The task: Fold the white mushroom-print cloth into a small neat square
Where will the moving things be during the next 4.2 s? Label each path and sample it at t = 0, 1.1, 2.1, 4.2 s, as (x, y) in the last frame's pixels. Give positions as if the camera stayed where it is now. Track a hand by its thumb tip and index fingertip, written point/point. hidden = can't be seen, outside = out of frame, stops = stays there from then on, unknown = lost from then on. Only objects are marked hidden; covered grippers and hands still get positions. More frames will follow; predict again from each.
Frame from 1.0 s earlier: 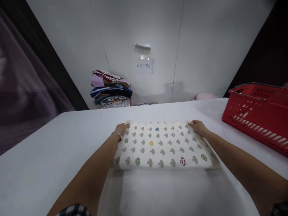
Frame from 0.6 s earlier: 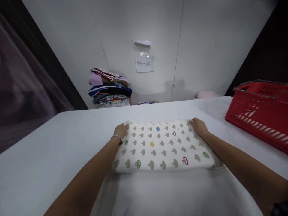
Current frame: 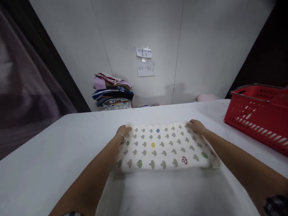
white mushroom-print cloth: (162, 145) (161, 145) (161, 143) (165, 162)
right hand: (188, 124)/(188, 125) (177, 123)/(177, 119) (205, 150)/(208, 150) (199, 134)/(200, 139)

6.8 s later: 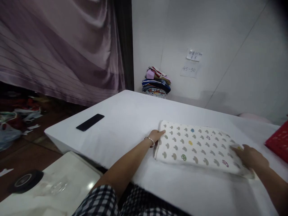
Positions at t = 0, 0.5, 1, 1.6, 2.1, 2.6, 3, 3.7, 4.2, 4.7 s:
white mushroom-print cloth: (200, 145) (199, 144) (198, 144) (198, 144) (187, 139) (181, 138) (183, 138) stops
left hand: (165, 132)/(162, 137) (164, 134)/(162, 136) (162, 131)/(161, 129) (162, 131)/(157, 126) (158, 123)/(155, 115) unknown
right hand: (232, 144)/(238, 146) (192, 150)/(191, 141) (175, 151)/(174, 140) (187, 151)/(185, 142) (198, 156)/(197, 148) (220, 157)/(218, 156) (233, 156)/(230, 152) (225, 143)/(226, 148) (226, 143)/(225, 147) (220, 132)/(221, 136)

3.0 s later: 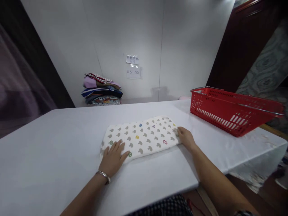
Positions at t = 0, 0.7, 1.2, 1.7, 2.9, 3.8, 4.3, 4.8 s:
white mushroom-print cloth: (142, 137) (144, 138) (145, 138) (145, 138) (144, 140) (146, 138) (147, 138) (155, 135)
left hand: (127, 152)/(125, 144) (128, 152)/(125, 145) (128, 153)/(126, 145) (128, 153)/(126, 145) (124, 131)/(120, 127) (108, 143)/(104, 143) (112, 146)/(106, 147) (120, 151)/(116, 150)
right hand: (178, 130)/(176, 128) (173, 123)/(175, 126) (173, 123)/(174, 126) (168, 117)/(170, 119) (149, 124)/(149, 121) (174, 129)/(175, 125) unknown

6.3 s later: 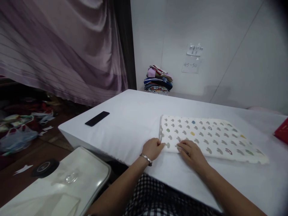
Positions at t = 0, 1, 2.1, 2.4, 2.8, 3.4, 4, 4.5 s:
white mushroom-print cloth: (206, 136) (205, 137) (203, 136) (199, 135) (198, 133) (190, 138) (191, 137) (192, 135)
left hand: (164, 144)/(160, 148) (163, 135)/(161, 136) (163, 117)/(161, 118) (169, 117)/(167, 113) (171, 120)/(168, 116) stops
right hand: (180, 149)/(176, 146) (180, 149)/(176, 146) (180, 147)/(176, 145) (179, 147)/(176, 145) (184, 137)/(181, 132) (203, 120)/(206, 116) (220, 124)/(221, 121) (240, 133)/(240, 132)

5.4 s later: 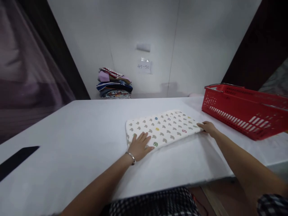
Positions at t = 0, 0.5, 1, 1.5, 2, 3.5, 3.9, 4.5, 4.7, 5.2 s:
white mushroom-print cloth: (162, 128) (162, 130) (164, 130) (164, 130) (157, 132) (170, 131) stops
left hand: (154, 147)/(151, 137) (137, 135)/(134, 131) (133, 134)/(129, 131) (132, 130)/(129, 131) (128, 129)/(127, 128) (164, 127)/(161, 123) (181, 134)/(175, 128) (162, 124)/(158, 120) (164, 125)/(159, 121) (167, 129)/(163, 125)
right hand: (196, 124)/(199, 125) (176, 125)/(175, 120) (157, 130)/(157, 123) (155, 131)/(154, 126) (149, 134)/(148, 128) unknown

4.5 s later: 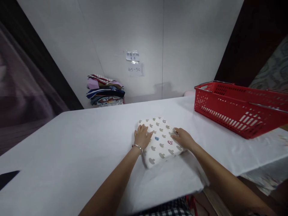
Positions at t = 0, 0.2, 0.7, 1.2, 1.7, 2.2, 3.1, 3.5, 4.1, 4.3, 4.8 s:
white mushroom-print cloth: (160, 139) (160, 139) (161, 139) (160, 139) (161, 138) (161, 138) (145, 137) stops
left hand: (152, 132)/(148, 127) (154, 132)/(150, 128) (157, 136)/(154, 131) (155, 134)/(153, 130) (151, 129)/(149, 125) (144, 127)/(137, 123) (167, 163)/(161, 151) (161, 161)/(159, 154) (146, 143)/(147, 142) (148, 146)/(149, 145) (157, 161)/(162, 156)
right hand: (172, 135)/(173, 133) (175, 133)/(174, 134) (169, 131)/(172, 131) (171, 129)/(170, 128) (172, 129)/(172, 128) (171, 131)/(174, 133) (164, 125)/(162, 125) (163, 126)/(160, 124) (160, 123)/(160, 133) (159, 119)/(158, 124) (163, 124)/(162, 120)

